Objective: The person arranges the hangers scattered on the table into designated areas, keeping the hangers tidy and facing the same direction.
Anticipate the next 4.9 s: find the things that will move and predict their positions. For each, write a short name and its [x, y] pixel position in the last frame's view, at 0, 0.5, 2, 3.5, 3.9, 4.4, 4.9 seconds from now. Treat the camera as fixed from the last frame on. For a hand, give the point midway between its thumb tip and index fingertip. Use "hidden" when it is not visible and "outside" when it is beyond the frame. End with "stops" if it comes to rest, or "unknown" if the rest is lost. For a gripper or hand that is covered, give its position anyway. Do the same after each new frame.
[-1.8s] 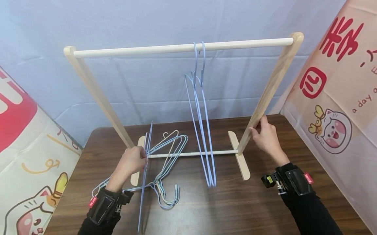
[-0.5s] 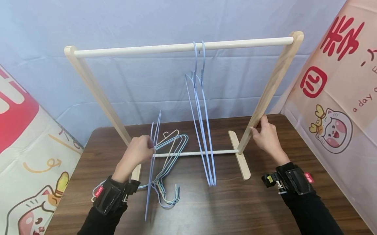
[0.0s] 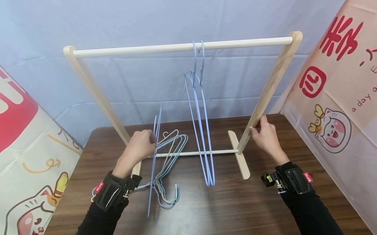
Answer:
light blue clothes hanger: [156, 151] [160, 142] [176, 122] [178, 112] [180, 109] [186, 110] [188, 114]
left hand: [159, 144] [165, 136] [182, 110] [184, 95] [185, 91] [192, 92] [193, 94]

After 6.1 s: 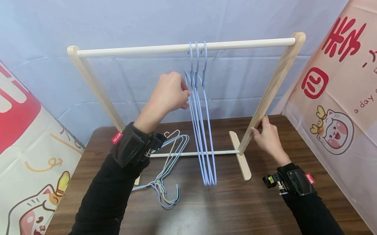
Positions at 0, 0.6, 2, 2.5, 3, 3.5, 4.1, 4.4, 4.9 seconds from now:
left hand: [193, 94] [188, 102] [170, 120] [166, 134] [162, 143] [160, 157] [155, 175] [153, 181] [153, 185]

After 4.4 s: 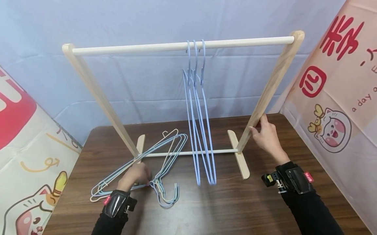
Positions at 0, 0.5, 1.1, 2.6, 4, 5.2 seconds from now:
light blue clothes hanger: [156, 172] [156, 172] [156, 173] [155, 173] [153, 171] [146, 168]
left hand: [151, 181] [151, 184] [150, 184] [150, 184] [152, 182] [155, 174]

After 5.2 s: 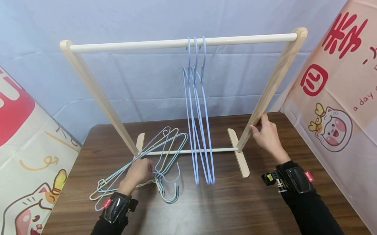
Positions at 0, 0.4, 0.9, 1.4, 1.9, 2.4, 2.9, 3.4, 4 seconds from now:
light blue clothes hanger: [145, 166] [145, 165] [144, 164] [142, 164] [142, 164] [141, 165] [142, 165] [142, 162] [141, 159]
left hand: [155, 173] [155, 170] [157, 166] [156, 162] [153, 159] [150, 158] [148, 157] [147, 153] [144, 149]

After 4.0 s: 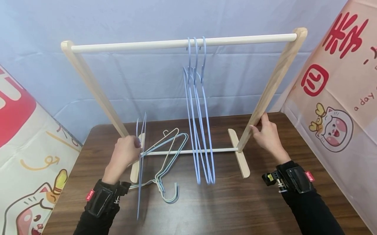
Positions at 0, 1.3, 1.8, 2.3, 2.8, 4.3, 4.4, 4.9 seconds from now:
light blue clothes hanger: [141, 159] [149, 147] [156, 139] [162, 134] [165, 127] [174, 112] [175, 112] [180, 112]
left hand: [144, 149] [153, 136] [160, 129] [166, 123] [170, 115] [181, 94] [182, 93] [187, 94]

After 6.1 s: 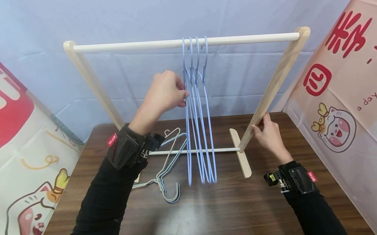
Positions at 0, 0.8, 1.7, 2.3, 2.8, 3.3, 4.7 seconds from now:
left hand: [193, 94] [181, 96] [169, 113] [165, 128] [161, 139] [158, 154] [154, 179]

